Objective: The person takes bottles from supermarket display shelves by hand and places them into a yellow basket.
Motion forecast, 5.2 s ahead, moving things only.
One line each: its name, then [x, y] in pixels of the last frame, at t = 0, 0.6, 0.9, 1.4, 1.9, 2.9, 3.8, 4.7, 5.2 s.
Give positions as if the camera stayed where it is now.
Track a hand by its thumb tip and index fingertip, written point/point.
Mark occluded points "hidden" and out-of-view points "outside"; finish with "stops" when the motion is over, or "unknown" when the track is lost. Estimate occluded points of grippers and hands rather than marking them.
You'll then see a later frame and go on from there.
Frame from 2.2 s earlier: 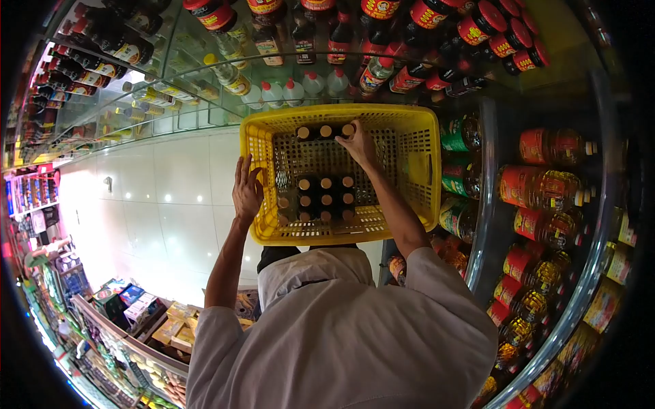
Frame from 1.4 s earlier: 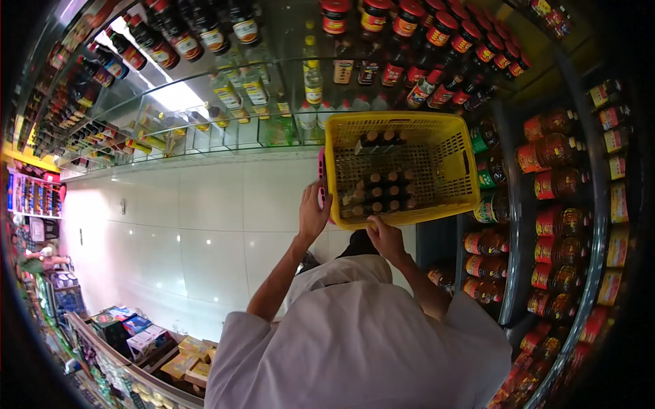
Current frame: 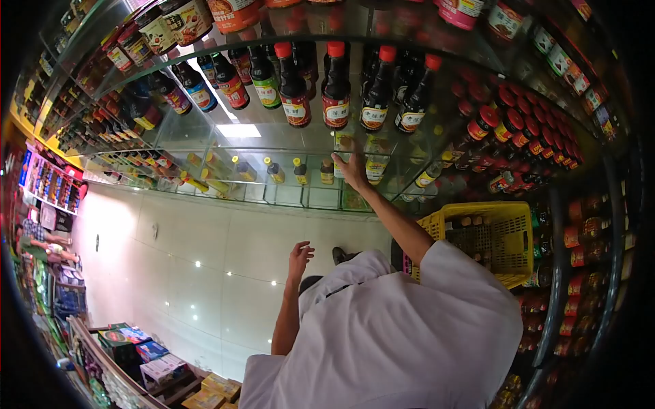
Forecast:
clear bottle with gold cap and yellow label: [345, 148] [329, 178] [307, 229] [387, 365] [437, 399] [525, 246] [493, 219] [500, 225] [500, 225]
left hand: [308, 248]/[310, 244] [301, 217]/[310, 222] [296, 225]/[308, 238] [372, 306]/[379, 316] [427, 370]/[423, 376] [460, 255]/[456, 245] [444, 261]/[435, 264] stops
right hand: [335, 156]/[350, 138] [327, 179]/[333, 175] [305, 231]/[311, 225] [373, 350]/[383, 352] [442, 408]/[460, 405] [521, 246]/[525, 242] [488, 219]/[490, 209] [500, 294]/[503, 283] [499, 296]/[502, 287]

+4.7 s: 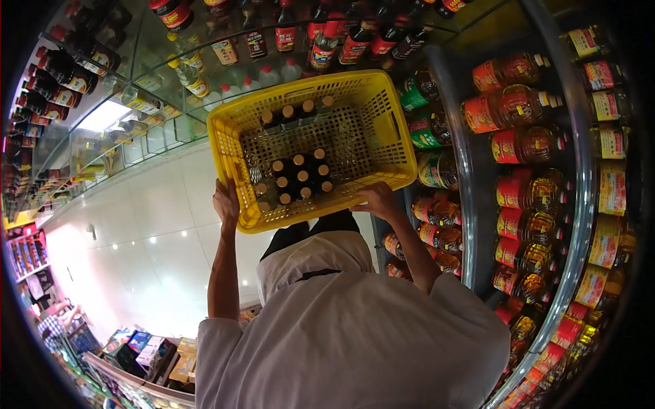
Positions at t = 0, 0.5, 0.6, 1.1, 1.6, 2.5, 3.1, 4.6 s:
left hand: [230, 178]/[226, 182] [231, 182]/[226, 186] [231, 180]/[226, 185] [231, 180]/[226, 183] [231, 179]/[225, 181] [231, 172]/[225, 178] [232, 174]/[224, 178] [200, 290]/[205, 293]
right hand: [353, 209]/[358, 192] [352, 212]/[357, 197] [352, 211]/[357, 197] [352, 210]/[355, 195] [351, 209]/[356, 194] [358, 196]/[358, 186] [357, 198]/[358, 188] [219, 234]/[214, 215]

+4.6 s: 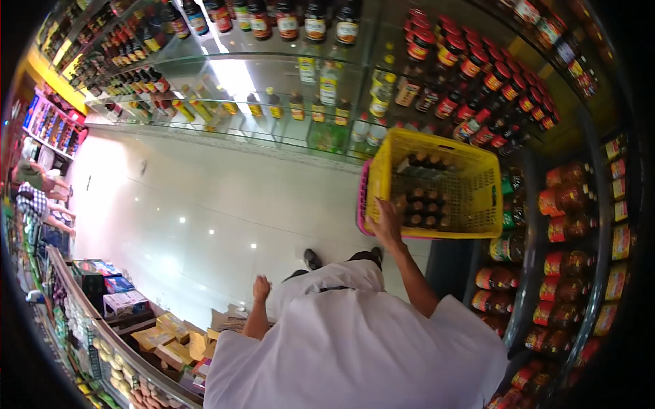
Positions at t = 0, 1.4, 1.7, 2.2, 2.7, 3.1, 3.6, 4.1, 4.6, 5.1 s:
clear bottle with gold cap and yellow label: [306, 67] [306, 67] [306, 67] [298, 68] [290, 69] [258, 110] [295, 232] [354, 280] [444, 280] [493, 202]
left hand: [266, 273]/[267, 279] [251, 132]/[254, 132] [260, 100]/[264, 99] [276, 82]/[286, 84] [281, 86]/[290, 93] [263, 123]/[269, 136] [302, 215]/[301, 220] [342, 252]/[337, 262] [426, 253]/[425, 263] [436, 203]/[442, 210]
right hand: [370, 217]/[377, 198] [279, 66]/[287, 49] [287, 47]/[301, 38] [309, 56]/[319, 51] [288, 67]/[297, 62] [261, 104]/[272, 100] [276, 231]/[294, 230] [377, 301]/[396, 300] [479, 277]/[489, 279] [514, 196]/[521, 196]

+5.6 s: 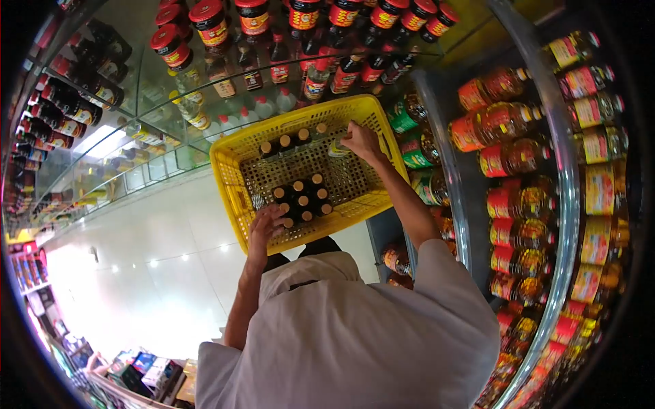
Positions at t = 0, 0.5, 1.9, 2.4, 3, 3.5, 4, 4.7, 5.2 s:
clear bottle with gold cap and yellow label: [341, 146] [338, 128] [327, 132] stops
clear bottle with gold cap and yellow label: hidden hidden hidden [123, 107] [123, 107] [123, 107] [123, 107] [107, 132] [96, 151]
left hand: [266, 213]/[276, 208] [275, 223]/[282, 217] [306, 221]/[310, 211] [206, 285]/[207, 275] [178, 296]/[177, 288] [130, 236]/[131, 229] [110, 194]/[113, 186] [99, 175]/[106, 171] [105, 173]/[114, 171]
right hand: [341, 140]/[351, 135] [336, 126]/[342, 122] [330, 223]/[327, 218] [247, 243]/[246, 223] [198, 255]/[192, 246] [139, 206]/[133, 197] [111, 140]/[112, 121] [101, 109]/[102, 96] [92, 164]/[95, 154]

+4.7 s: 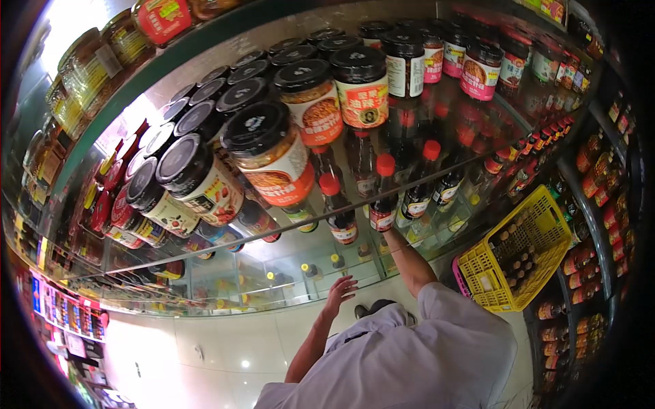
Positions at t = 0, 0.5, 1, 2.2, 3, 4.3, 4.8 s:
clear bottle with gold cap and yellow label: [372, 232] [366, 251] [419, 340] [540, 282] [507, 249] [497, 250] [497, 248]
left hand: [347, 281]/[351, 276] [348, 279]/[352, 277] [400, 331]/[401, 335] [516, 284]/[513, 285] [501, 252]/[499, 251] stops
right hand: [358, 206]/[363, 191] [368, 266]/[374, 254] [432, 349]/[440, 339] [561, 279]/[567, 270] [513, 247]/[519, 244] [501, 249]/[504, 244] [501, 250]/[506, 245]

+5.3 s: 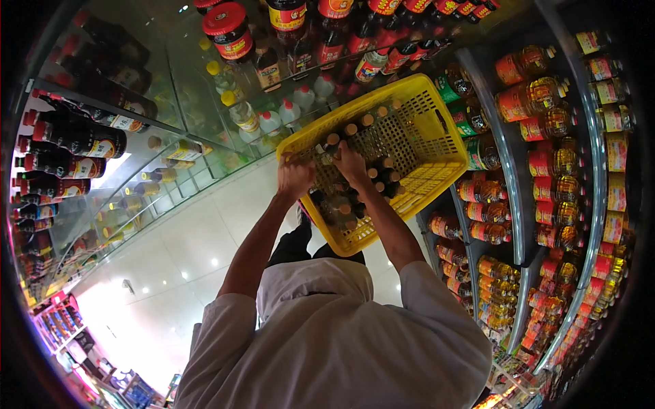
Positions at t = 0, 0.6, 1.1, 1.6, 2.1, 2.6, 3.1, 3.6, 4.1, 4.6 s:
clear bottle with gold cap and yellow label: [182, 149] [182, 149] [182, 149] [182, 149] [182, 149] [174, 135] [194, 164] [252, 244] [336, 307] [354, 292]
left hand: [310, 168]/[311, 168] [311, 168]/[311, 168] [326, 222]/[331, 216] [308, 276]/[311, 266] [214, 222]/[219, 213] [179, 158]/[189, 155] [197, 167]/[201, 158] [254, 233]/[262, 216] [354, 288]/[361, 273] [374, 271]/[378, 257]
right hand: [334, 159]/[340, 152] [347, 180]/[350, 166] [352, 251]/[351, 238] [343, 273]/[350, 263] [261, 248]/[259, 241] [156, 152]/[163, 129] [167, 178]/[170, 167] [231, 285]/[241, 282] [331, 359]/[339, 362] [382, 333]/[394, 331]

